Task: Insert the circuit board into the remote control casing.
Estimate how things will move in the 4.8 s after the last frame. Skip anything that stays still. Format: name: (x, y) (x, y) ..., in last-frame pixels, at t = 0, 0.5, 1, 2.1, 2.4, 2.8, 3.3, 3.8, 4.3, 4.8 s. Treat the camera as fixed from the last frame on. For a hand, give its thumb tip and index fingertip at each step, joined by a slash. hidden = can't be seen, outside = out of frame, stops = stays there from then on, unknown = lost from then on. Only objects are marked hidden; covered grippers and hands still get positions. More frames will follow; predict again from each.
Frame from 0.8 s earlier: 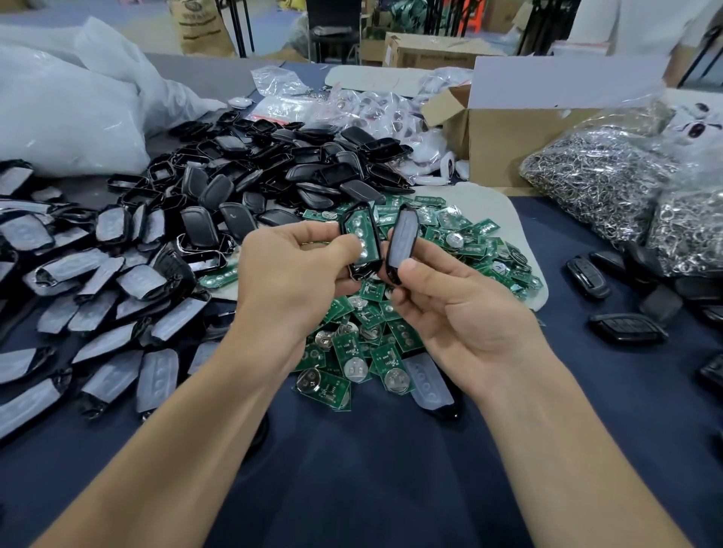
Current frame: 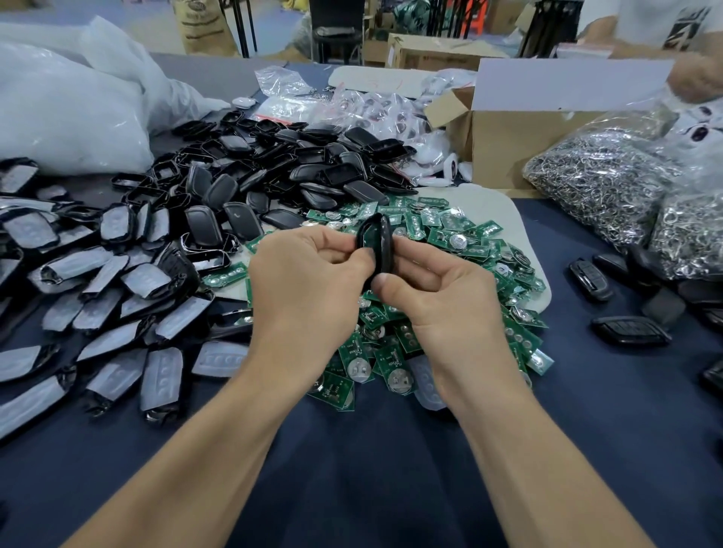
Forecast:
black remote casing half with green circuit board: (368, 244) (390, 250) (393, 266) (392, 274) (390, 273) (401, 273) (409, 266) (406, 267) (396, 233) (384, 262)
black remote cover with gray button pad: (383, 245) (401, 250) (398, 265) (396, 273) (394, 270) (404, 270) (412, 262) (409, 263) (396, 230) (386, 260)
left hand: (373, 246)/(365, 251) (401, 263)/(399, 262) (376, 244)/(401, 246) (375, 255)/(395, 244) (367, 260)/(386, 247) (378, 265)/(395, 254) (381, 257)/(393, 248) (395, 272)/(402, 236) (382, 246)/(398, 253) (388, 277)/(401, 226)
right hand: (370, 285)/(385, 238) (392, 280)/(393, 233) (406, 291)/(387, 230) (408, 294)/(392, 240) (390, 284)/(382, 244) (397, 270)/(397, 251) (398, 275)/(398, 251) (397, 278)/(401, 243) (389, 267)/(396, 255) (404, 267)/(386, 252)

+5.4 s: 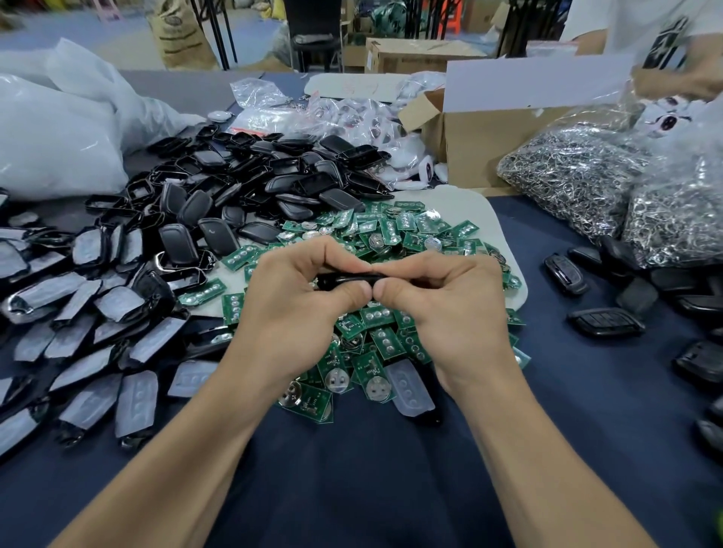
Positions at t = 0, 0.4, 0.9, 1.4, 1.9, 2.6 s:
black remote casing half with green circuit board: (351, 281) (356, 271) (351, 273) (351, 281) (369, 258) (360, 251)
black remote cover with gray button pad: (352, 278) (357, 267) (352, 270) (352, 278) (371, 258) (365, 251)
left hand: (371, 290)/(370, 276) (366, 272)/(377, 258) (373, 273)/(377, 257) (371, 276)/(381, 268) (380, 285)/(378, 230) (350, 246)/(362, 237)
right hand: (372, 283)/(373, 264) (374, 278)/(370, 257) (373, 280)/(374, 268) (375, 283)/(380, 281) (372, 301)/(352, 274) (377, 277)/(343, 280)

